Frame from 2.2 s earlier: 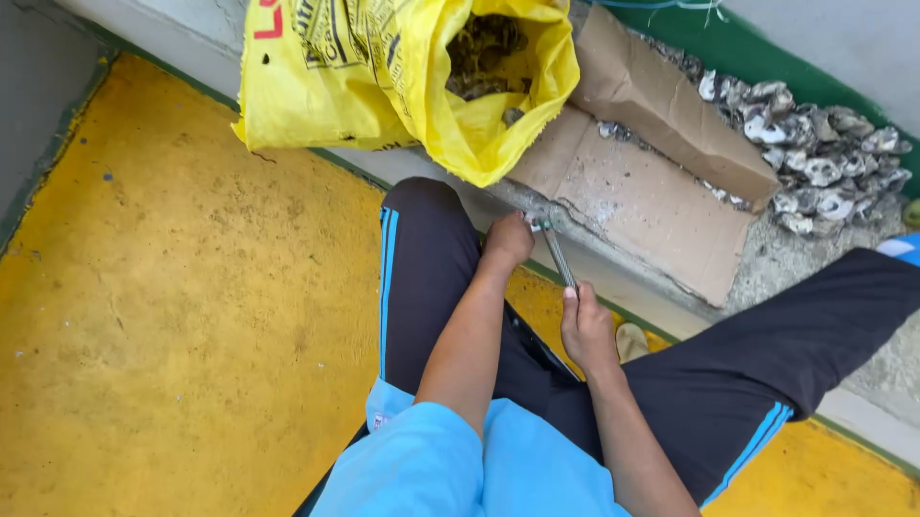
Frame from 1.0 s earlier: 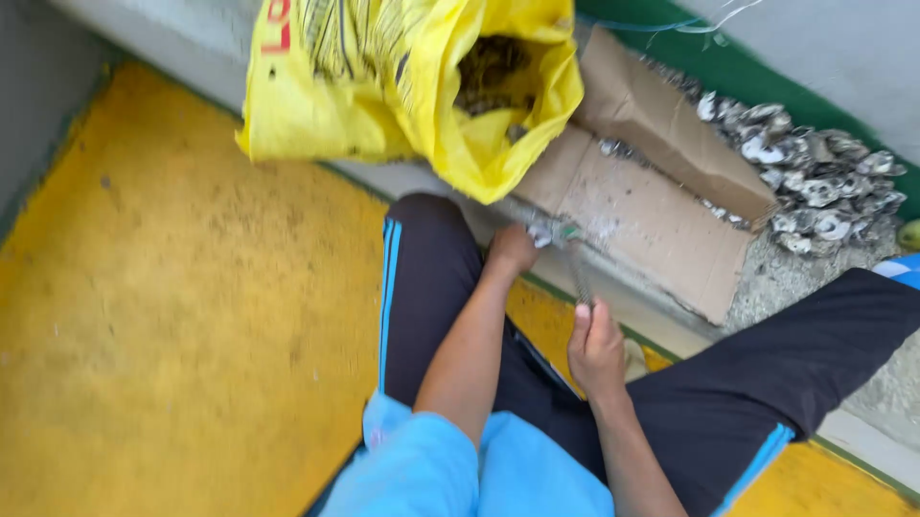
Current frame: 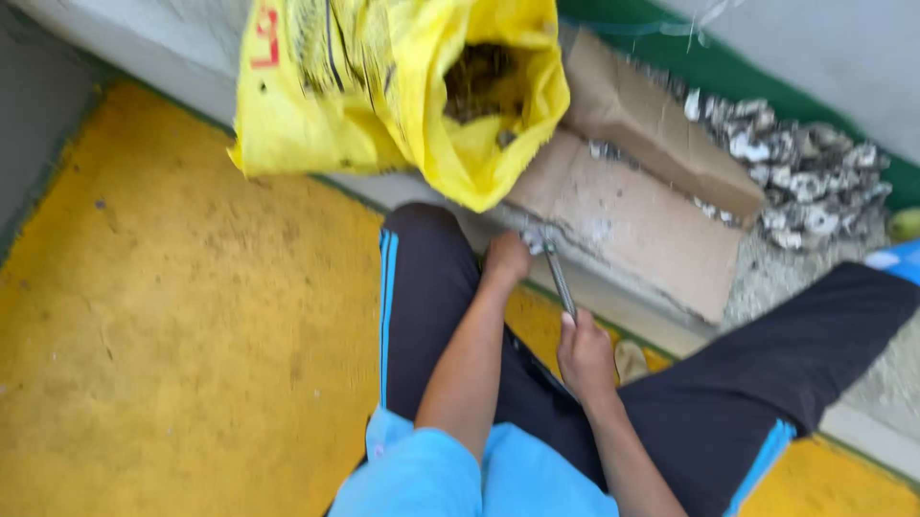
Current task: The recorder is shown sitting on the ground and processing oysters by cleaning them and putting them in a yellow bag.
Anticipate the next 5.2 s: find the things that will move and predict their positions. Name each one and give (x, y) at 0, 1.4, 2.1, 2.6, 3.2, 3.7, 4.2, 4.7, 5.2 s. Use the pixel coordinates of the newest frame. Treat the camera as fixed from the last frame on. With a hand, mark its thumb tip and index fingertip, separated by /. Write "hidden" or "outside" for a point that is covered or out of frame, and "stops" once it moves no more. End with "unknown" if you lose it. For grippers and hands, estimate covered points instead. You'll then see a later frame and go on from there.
metal rod pick with green tip and nail: (561, 281) (609, 275) (642, 274) (641, 273) (605, 266) (589, 255) (579, 265) (597, 260) (591, 301)
small white oyster shell: (532, 241) (539, 246) (545, 234) (547, 233) (550, 231) (549, 230) (549, 232) (546, 235) (557, 236)
left hand: (524, 241)/(524, 226) (529, 246)/(525, 244) (547, 252)/(536, 252) (534, 238)/(554, 215) (553, 250)/(544, 217) (550, 254)/(550, 223) (550, 252)/(545, 221) (551, 256)/(542, 226) (563, 259)/(553, 224)
right hand: (563, 307)/(569, 310) (607, 312)/(607, 306) (641, 319)/(628, 321) (637, 317)/(624, 317) (616, 300)/(612, 301) (601, 295)/(601, 296) (587, 302)/(584, 305) (600, 301)/(592, 300) (615, 336)/(582, 347)

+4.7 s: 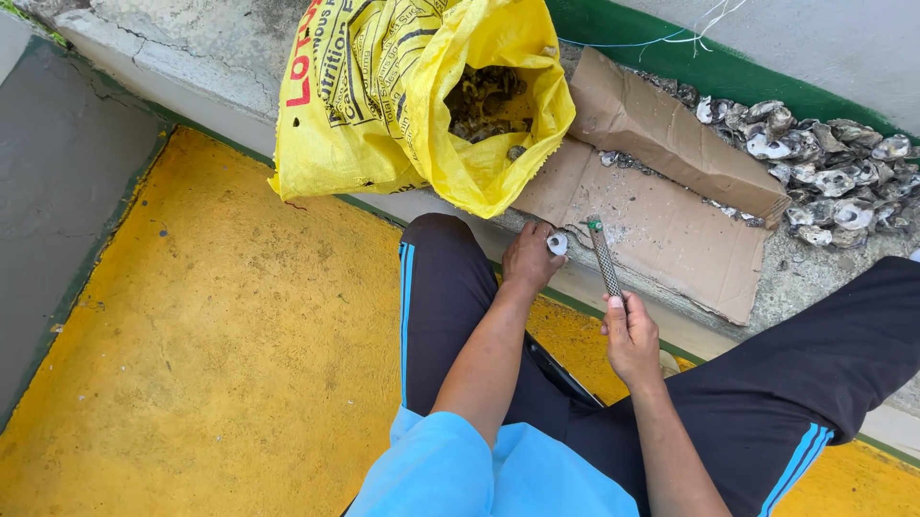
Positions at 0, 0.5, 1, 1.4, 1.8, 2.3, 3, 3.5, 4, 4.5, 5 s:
metal rod pick with green tip and nail: (605, 261) (595, 299) (670, 262) (592, 278) (598, 276) (580, 281) (588, 283) (585, 282) (579, 279) (578, 281) (579, 290)
left hand: (563, 262)/(551, 235) (574, 263)/(562, 232) (566, 265)/(560, 232) (568, 263)/(561, 233) (569, 261)/(561, 234) (568, 263)/(558, 238) (564, 269)/(566, 243) (551, 250)/(550, 235) stops
right hand: (611, 300)/(605, 300) (621, 331)/(590, 344) (658, 299)/(643, 291) (600, 306)/(604, 310) (599, 307)/(597, 307) (593, 308)/(596, 309) (594, 314)/(594, 317) stops

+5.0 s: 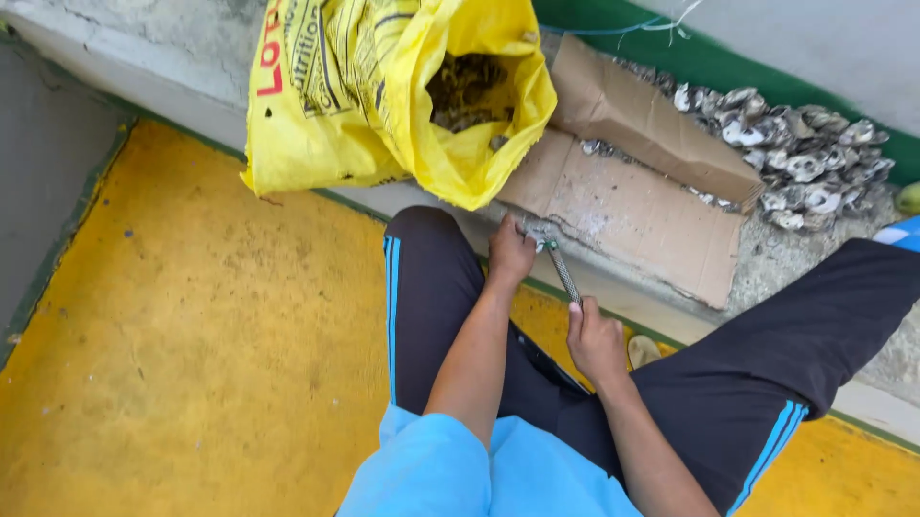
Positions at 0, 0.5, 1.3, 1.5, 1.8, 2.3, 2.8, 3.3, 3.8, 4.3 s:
metal rod pick with green tip and nail: (565, 274) (566, 270) (577, 265) (573, 268) (569, 260) (560, 272) (580, 237) (593, 234) (601, 248) (580, 261)
small white oyster shell: (535, 240) (536, 240) (539, 236) (534, 235) (535, 230) (534, 236) (537, 208) (541, 200) (544, 229) (540, 228)
right hand: (576, 300)/(583, 301) (573, 297)/(582, 303) (580, 299)/(582, 293) (581, 298)/(583, 294) (576, 293)/(581, 292) (579, 301)/(588, 289) (578, 284)/(584, 280) (576, 288)/(586, 279) (588, 290)/(592, 282) (580, 292)/(584, 290)

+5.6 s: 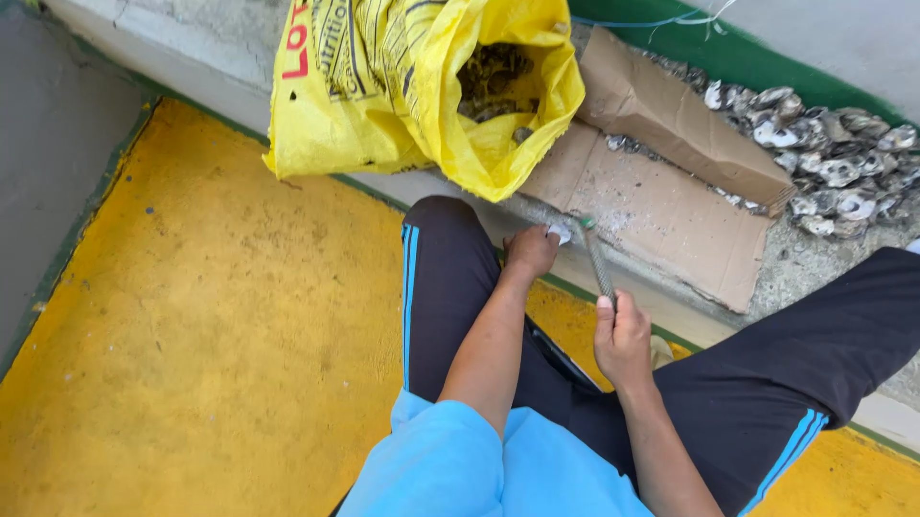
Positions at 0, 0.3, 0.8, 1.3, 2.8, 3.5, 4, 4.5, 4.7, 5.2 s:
metal rod pick with green tip and nail: (598, 263) (618, 259) (609, 267) (585, 276) (583, 270) (722, 288) (892, 352) outside outside (815, 218)
small white oyster shell: (561, 233) (560, 234) (562, 237) (557, 238) (558, 236) (568, 232) (602, 226) (624, 232) (659, 235) hidden
left hand: (553, 232)/(547, 234) (555, 234)/(549, 236) (554, 225)/(549, 229) (557, 232)/(550, 235) (557, 236)/(552, 241) (565, 235)/(557, 239) (596, 229)/(586, 246) (627, 213)/(623, 226) (682, 215)/(653, 229) (595, 94)/(574, 94)
right hand: (599, 296)/(601, 296) (608, 298)/(612, 293) (606, 297)/(611, 291) (600, 298)/(605, 299) (597, 306)/(595, 301) (733, 347)/(702, 332) unknown

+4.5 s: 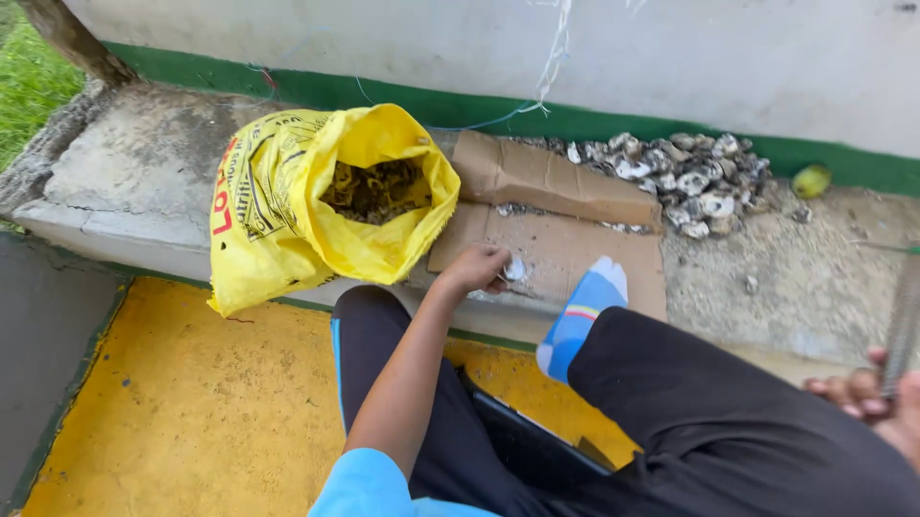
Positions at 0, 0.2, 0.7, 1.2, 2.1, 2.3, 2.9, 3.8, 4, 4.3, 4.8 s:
metal rod pick with green tip and nail: (903, 319) (786, 262) (661, 214) (577, 262) (583, 263) (578, 271) (534, 269) (513, 289) (513, 283) (528, 282) (525, 294)
small white oyster shell: (513, 267) (544, 262) hidden hidden hidden hidden hidden hidden hidden hidden hidden
rough gray-white oyster shell: hidden hidden hidden hidden (399, 206) (407, 219) (455, 262) (462, 269) (462, 265) (468, 268) (469, 269)
left hand: (509, 251)/(512, 262) (554, 241)/(539, 259) (448, 170)/(436, 174) (356, 167)/(339, 156) (386, 195)/(389, 192) (397, 206)/(402, 203) (463, 272)/(452, 255) (467, 282)/(464, 261) stops
right hand: (892, 369)/(853, 357) (800, 306)/(772, 301) (662, 251)/(648, 250) (572, 304)/(566, 295) (577, 305)/(569, 294) (572, 311)/(566, 298) (549, 308)/(538, 300) (545, 296)/(537, 317) (546, 296)/(536, 311) (550, 291)/(542, 307) (561, 304)/(554, 306)

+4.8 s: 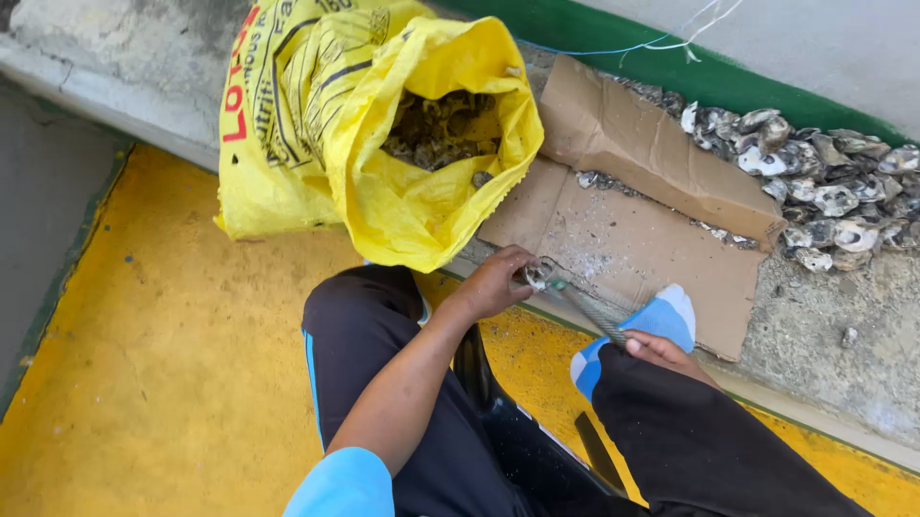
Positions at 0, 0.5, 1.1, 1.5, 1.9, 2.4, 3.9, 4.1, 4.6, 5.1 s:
right hand: (636, 343)/(623, 338) (627, 345)/(618, 346) (629, 342)/(615, 343) (621, 343)/(609, 356) (626, 344)/(610, 352) (624, 344)/(610, 355) (623, 343)/(615, 351) (631, 339)/(617, 345) (634, 338)/(618, 341) (639, 343)/(628, 351)

